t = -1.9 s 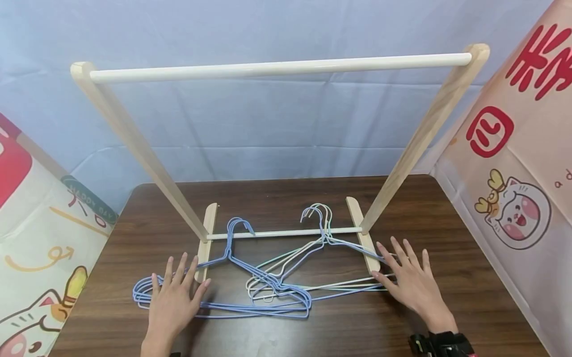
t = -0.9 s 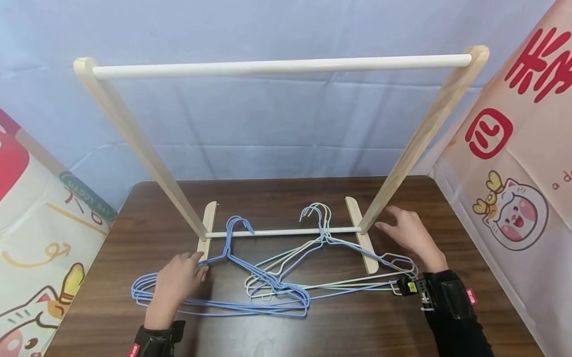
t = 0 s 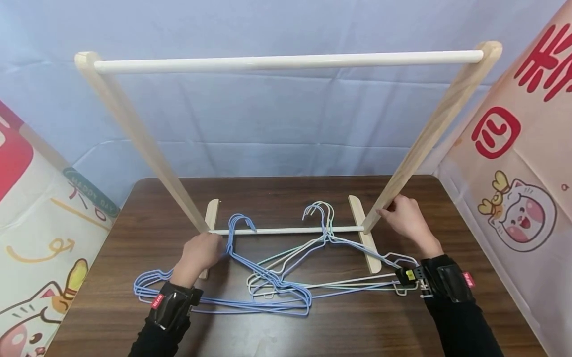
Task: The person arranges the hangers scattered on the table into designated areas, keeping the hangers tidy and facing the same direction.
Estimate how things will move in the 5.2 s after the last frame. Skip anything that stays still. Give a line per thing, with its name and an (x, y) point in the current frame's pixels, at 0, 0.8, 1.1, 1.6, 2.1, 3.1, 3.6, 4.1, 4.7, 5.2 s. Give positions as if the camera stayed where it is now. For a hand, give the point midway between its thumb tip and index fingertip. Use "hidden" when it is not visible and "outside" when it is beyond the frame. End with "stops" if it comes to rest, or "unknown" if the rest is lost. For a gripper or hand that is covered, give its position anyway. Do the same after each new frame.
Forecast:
blue wire hanger: (225, 276) (226, 274) (224, 273) (223, 267) (221, 265) (217, 242) (220, 238) (221, 232) stops
left hand: (223, 249) (227, 250) (224, 249) (221, 247) (222, 247) (217, 233) (221, 231) (222, 231) stops

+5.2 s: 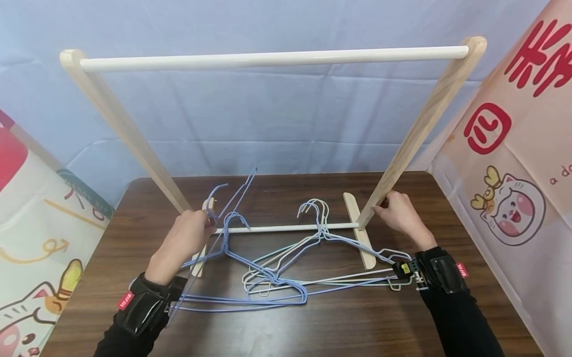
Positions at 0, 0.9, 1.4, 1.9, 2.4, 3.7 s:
blue wire hanger: (217, 230) (221, 229) (221, 223) (220, 211) (229, 194) (262, 163)
left hand: (220, 228) (229, 224) (226, 216) (226, 203) (234, 185) (269, 151)

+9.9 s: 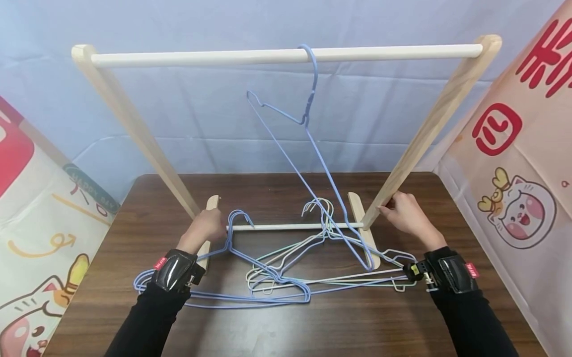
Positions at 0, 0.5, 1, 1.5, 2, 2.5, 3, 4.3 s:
blue wire hanger: (227, 270) (227, 270) (227, 270) (226, 269) (226, 269) (227, 268) (226, 267) (225, 254)
left hand: (224, 230) (223, 242) (225, 249) (228, 250) (228, 241) (228, 239) stops

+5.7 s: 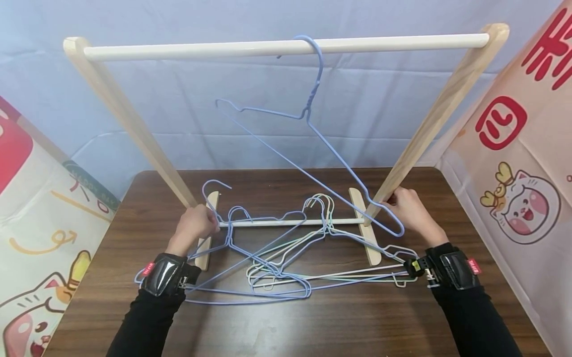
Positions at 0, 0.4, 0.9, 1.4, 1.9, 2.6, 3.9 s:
blue wire hanger: (222, 244) (220, 240) (221, 235) (222, 232) (223, 230) (225, 229) (234, 227)
left hand: (222, 230) (221, 227) (221, 223) (221, 219) (224, 218) (228, 220) (237, 216)

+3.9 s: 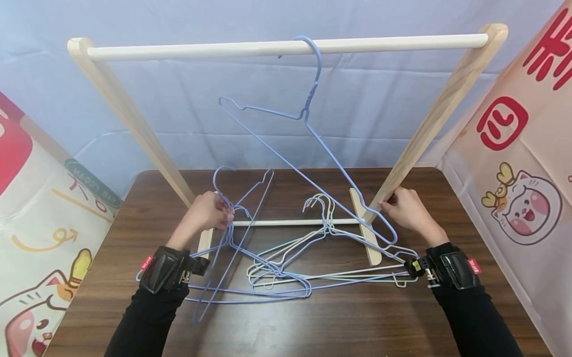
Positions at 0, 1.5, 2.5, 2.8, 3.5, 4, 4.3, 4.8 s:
blue wire hanger: (234, 226) (226, 216) (221, 201) (222, 195) (225, 186) (230, 182) (232, 179) (236, 175)
left hand: (237, 215) (228, 205) (223, 189) (224, 184) (227, 176) (233, 172) (236, 169) (240, 164)

